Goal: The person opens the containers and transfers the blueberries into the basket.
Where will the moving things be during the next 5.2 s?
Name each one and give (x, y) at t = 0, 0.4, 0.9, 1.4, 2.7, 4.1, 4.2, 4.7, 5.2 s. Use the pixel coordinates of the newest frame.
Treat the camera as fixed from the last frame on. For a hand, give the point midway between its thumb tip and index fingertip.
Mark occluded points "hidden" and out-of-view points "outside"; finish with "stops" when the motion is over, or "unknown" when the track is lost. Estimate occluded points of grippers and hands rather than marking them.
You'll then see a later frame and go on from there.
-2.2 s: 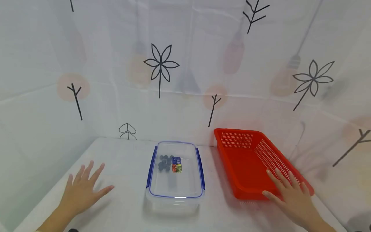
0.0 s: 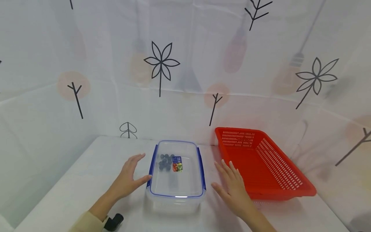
left hand: (153, 166) (157, 167) (158, 168) (158, 167) (155, 167) (159, 174) stops
right hand: (217, 174) (212, 172) (208, 168) (203, 172) (203, 172) (206, 169) (207, 169) (207, 169) (211, 172)

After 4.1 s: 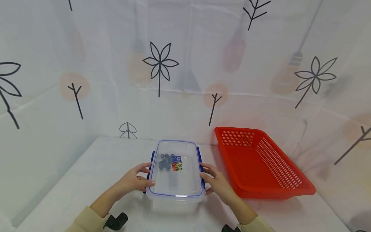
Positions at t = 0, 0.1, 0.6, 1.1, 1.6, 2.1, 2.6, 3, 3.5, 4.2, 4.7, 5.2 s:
clear plastic lid with blue rim and label: (177, 167) (177, 167) (177, 167) (177, 167) (177, 167) (177, 167) (177, 167) (177, 166) (177, 167) (176, 164) (176, 163) (174, 160)
left hand: (158, 174) (159, 174) (159, 174) (159, 175) (159, 174) (158, 182) (160, 183) (160, 183) (160, 183) (160, 181) (159, 179) (156, 176)
right hand: (206, 168) (207, 168) (207, 168) (211, 172) (212, 176) (206, 177) (204, 184) (203, 184) (203, 184) (204, 182) (204, 182) (201, 179)

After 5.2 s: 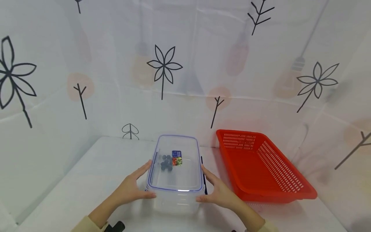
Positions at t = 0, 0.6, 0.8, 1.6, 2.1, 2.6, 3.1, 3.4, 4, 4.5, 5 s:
clear plastic lid with blue rim and label: (176, 161) (169, 157) (166, 156) (154, 154) (145, 155) (136, 155) (127, 156) (120, 157) (109, 160) (105, 166) (106, 173)
left hand: (158, 177) (150, 173) (147, 172) (134, 170) (122, 174) (111, 173) (101, 175) (94, 174) (80, 176) (76, 182) (80, 187)
right hand: (203, 181) (196, 176) (193, 175) (181, 173) (171, 174) (162, 174) (151, 176) (145, 176) (132, 180) (126, 188) (125, 194)

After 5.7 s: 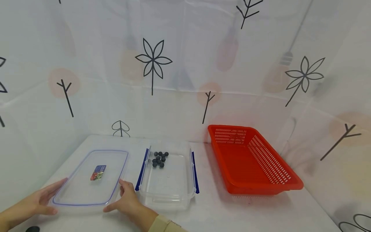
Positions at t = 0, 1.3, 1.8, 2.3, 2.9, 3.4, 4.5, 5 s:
left hand: (69, 191) (86, 176) (105, 170) (122, 167) (142, 169) (151, 173) (154, 174) unknown
right hand: (115, 196) (111, 192) (120, 190) (135, 185) (155, 180) (167, 178) (187, 162) (185, 152)

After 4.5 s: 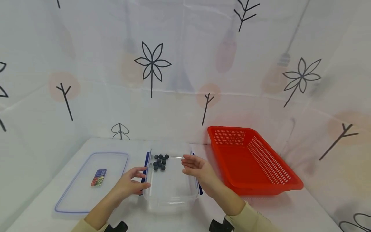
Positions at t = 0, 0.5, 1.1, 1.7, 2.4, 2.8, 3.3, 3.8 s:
right hand: (188, 164) (185, 154) (183, 148) (179, 143) (174, 143) (171, 148) (173, 155) (172, 158)

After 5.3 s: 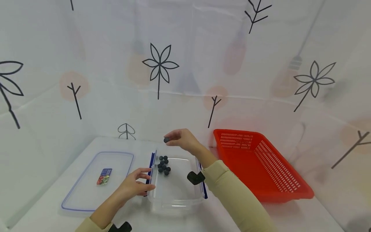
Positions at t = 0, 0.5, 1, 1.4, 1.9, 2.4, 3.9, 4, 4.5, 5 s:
blueberry: (166, 140) (185, 137) (212, 135) (227, 137) (242, 144) (246, 154) (243, 167) (243, 167) hidden hidden
right hand: (171, 141) (190, 138) (217, 136) (233, 138) (247, 146) (252, 157) (230, 142) (227, 142) (210, 144) (193, 145)

